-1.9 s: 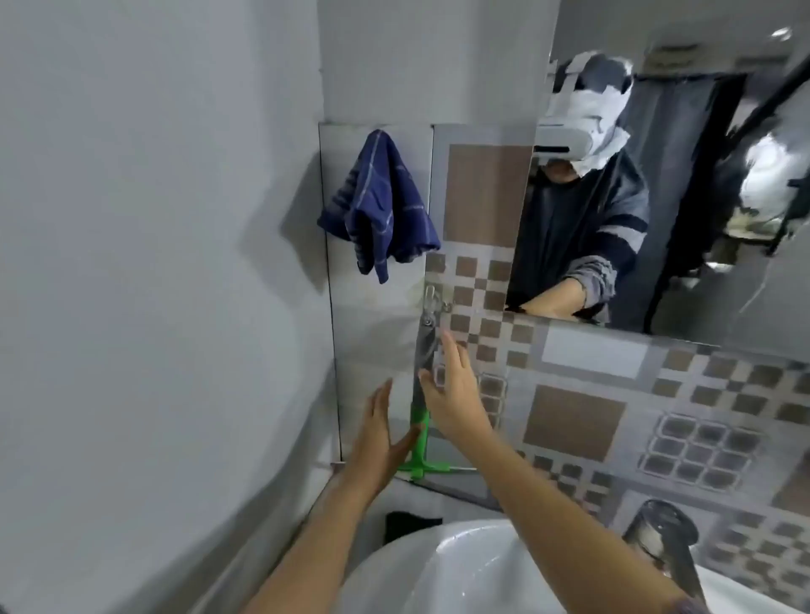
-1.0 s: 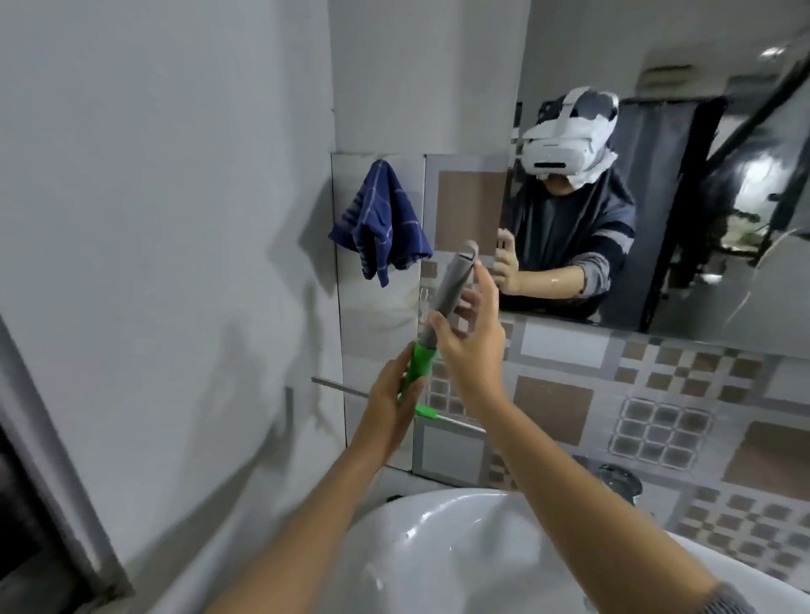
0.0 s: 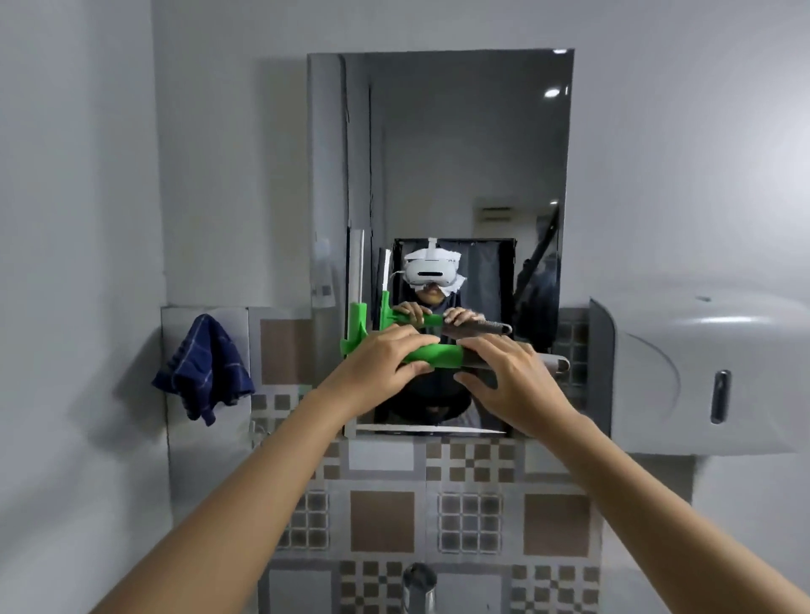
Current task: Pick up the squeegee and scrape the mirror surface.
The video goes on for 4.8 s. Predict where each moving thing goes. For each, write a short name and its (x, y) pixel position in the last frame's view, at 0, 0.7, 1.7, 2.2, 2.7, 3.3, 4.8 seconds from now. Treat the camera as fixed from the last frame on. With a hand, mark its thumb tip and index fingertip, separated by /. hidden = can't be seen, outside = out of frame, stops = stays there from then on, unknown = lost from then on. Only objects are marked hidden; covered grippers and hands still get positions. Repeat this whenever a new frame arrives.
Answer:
green and grey squeegee: (433, 356) (406, 164) (408, 132) (513, 129) (510, 171) (452, 212) (455, 222)
left hand: (429, 362)/(437, 329) (342, 242)/(317, 226) unknown
right hand: (456, 378)/(458, 344) (433, 165)/(428, 149) (440, 128)/(435, 119) (552, 140)/(544, 141) (521, 197)/(522, 208) (448, 229)/(449, 248) (482, 237)/(490, 217)

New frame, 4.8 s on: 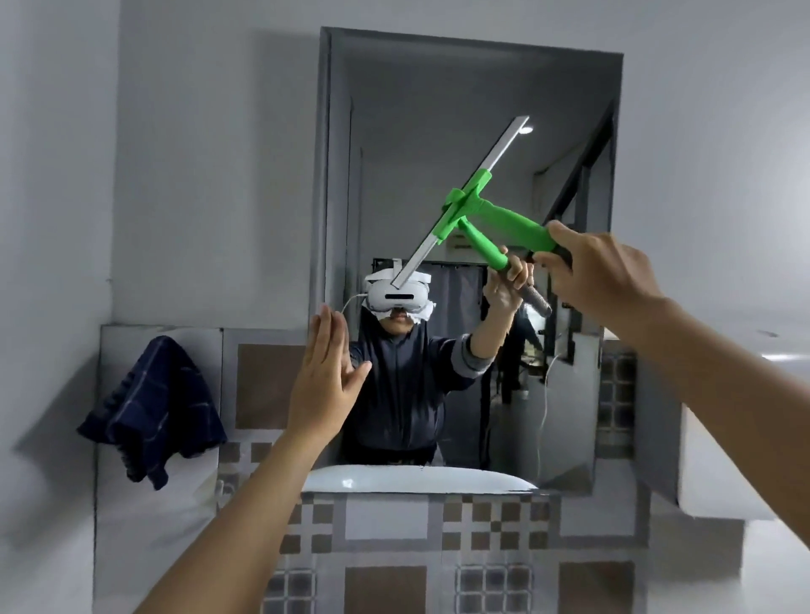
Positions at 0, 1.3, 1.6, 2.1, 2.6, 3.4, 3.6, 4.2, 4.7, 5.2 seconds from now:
green and grey squeegee: (510, 225) (391, 276) (394, 282) (444, 276) (537, 305) (518, 393) (487, 396) (403, 381) (436, 386) (512, 379)
left hand: (370, 363)/(334, 308) (358, 376)/(333, 312) (360, 383)/(335, 325) (366, 397)/(338, 343) (364, 397)/(333, 346) (355, 413)/(331, 355) (353, 417)/(332, 359) (350, 437)/(329, 381) (364, 460)/(328, 412) (364, 459)/(325, 412)
right hand: (537, 246)/(543, 223) (378, 306)/(401, 308) (400, 314)/(420, 307) (470, 297)/(477, 260) (566, 333)/(571, 297) (504, 427)/(509, 448) (461, 417)/(452, 448) (387, 417)/(417, 398) (447, 435)/(466, 399) (546, 426)/(551, 387)

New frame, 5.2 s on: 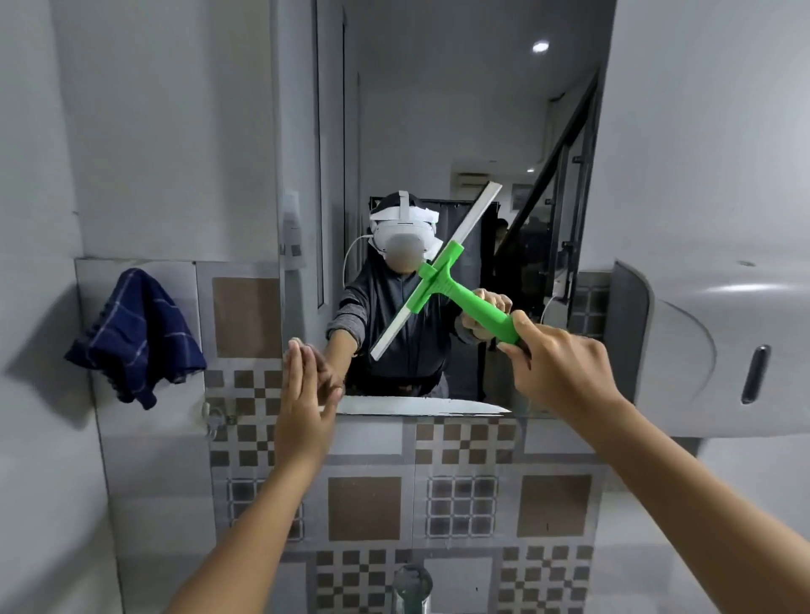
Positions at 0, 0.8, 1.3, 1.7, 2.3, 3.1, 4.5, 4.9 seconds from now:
green and grey squeegee: (480, 310) (516, 363) (428, 404) (337, 430) (355, 431) (506, 453) (379, 471) (243, 455)
left hand: (340, 385)/(299, 342) (317, 289)/(299, 246) (314, 271)/(297, 222) (314, 275)/(299, 226) (320, 324)/(302, 277) (336, 365)/(307, 321) (377, 466)/(390, 414) (289, 468)/(284, 423)
right hand: (509, 354)/(516, 317) (525, 407)/(548, 383) (428, 427)/(422, 459) (342, 462)/(343, 479) (369, 488)/(390, 457) (514, 505)/(531, 474) (450, 450)/(451, 405) (313, 411)/(369, 351)

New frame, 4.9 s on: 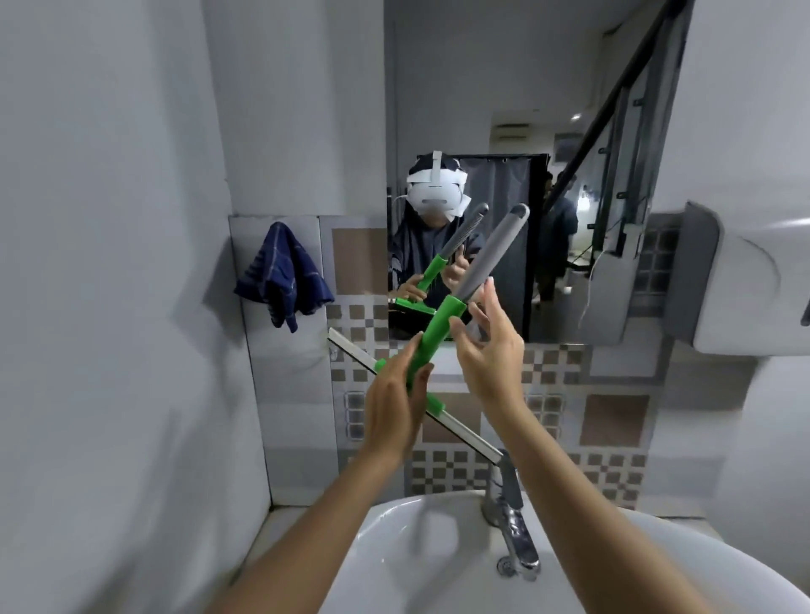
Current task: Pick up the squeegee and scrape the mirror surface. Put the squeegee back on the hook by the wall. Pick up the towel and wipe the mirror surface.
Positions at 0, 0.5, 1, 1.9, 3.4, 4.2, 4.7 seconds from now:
green and grey squeegee: (437, 329) (342, 370) (316, 434) (328, 455) (344, 455) stops
blue plaid towel: (282, 275) (282, 275) (282, 275) (282, 275) (281, 269) (314, 270) (401, 326)
left hand: (430, 360)/(420, 332) (348, 398)/(334, 361) (321, 469)/(306, 426) (333, 481)/(321, 448) (253, 292)/(260, 261) (259, 164)/(278, 164) (363, 270)/(367, 270)
right hand: (447, 320)/(486, 277) (344, 356)/(372, 309) (318, 427)/(332, 379) (328, 447)/(338, 402) (287, 282)/(283, 263) (336, 151)/(326, 151) (417, 252)/(409, 249)

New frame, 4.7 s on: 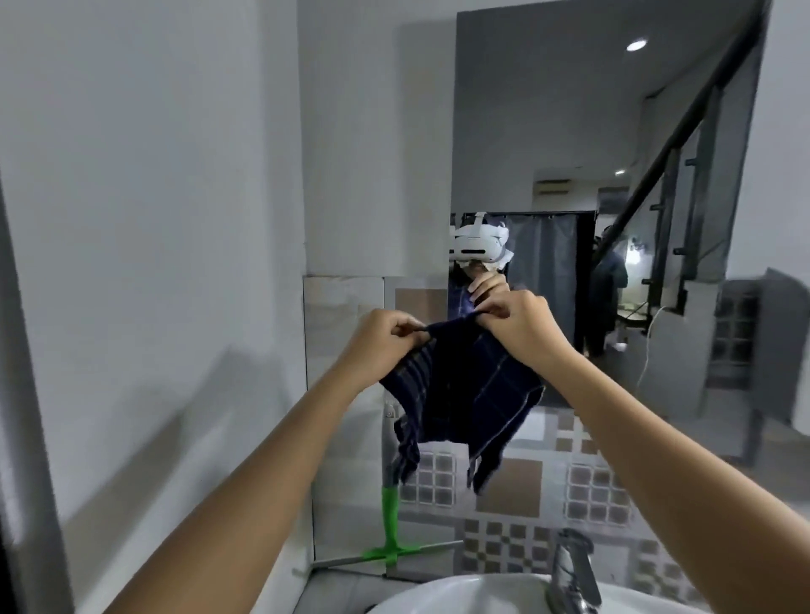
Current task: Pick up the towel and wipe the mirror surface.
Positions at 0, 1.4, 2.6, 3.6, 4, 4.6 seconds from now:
blue plaid towel: (461, 386) (483, 476) (506, 458) (533, 477) (561, 397) (553, 168)
left hand: (429, 332)/(432, 332) (469, 414)/(476, 375) (511, 402)/(517, 366) (509, 443)/(509, 402) (552, 363)/(547, 326) (548, 134)/(538, 88)
right hand: (480, 316)/(472, 312) (501, 388)/(499, 379) (558, 388)/(560, 356) (568, 447)/(557, 416) (599, 356)/(594, 331) (589, 109)/(585, 92)

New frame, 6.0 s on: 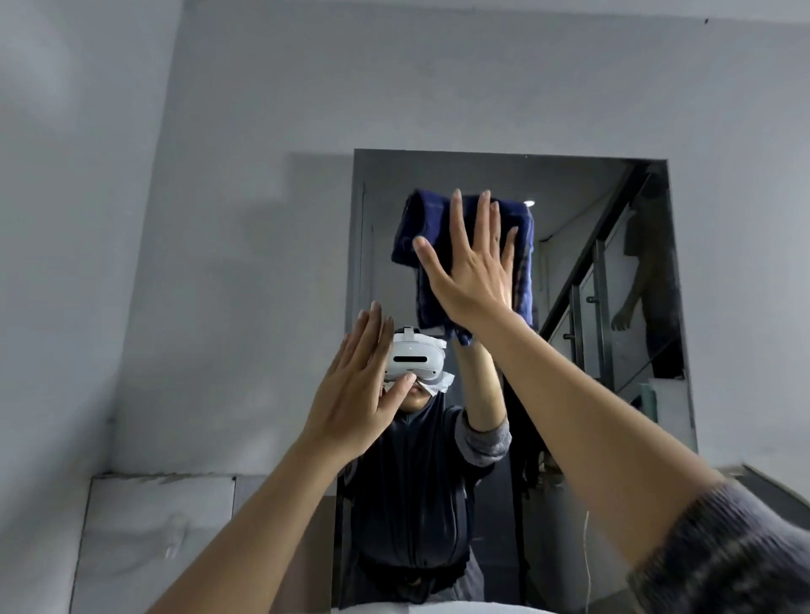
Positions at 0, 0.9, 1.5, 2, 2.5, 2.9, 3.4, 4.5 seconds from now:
blue plaid towel: (466, 260) (642, 221) (479, 250) (505, 290) (640, 317) (520, 369) (449, 397) (540, 477)
left hand: (413, 373)/(388, 312) (411, 380)/(383, 320) (407, 427)/(383, 363) (415, 446)/(383, 390) (409, 454)/(378, 395) (398, 519)/(380, 452) (403, 567)/(380, 498) (386, 366)/(370, 313)
right hand: (420, 238)/(458, 188) (594, 195)/(636, 161) (430, 229)/(471, 190) (459, 315)/(455, 260) (590, 296)/(632, 260) (482, 339)/(541, 319) (402, 423)/(397, 364) (490, 443)/(543, 414)

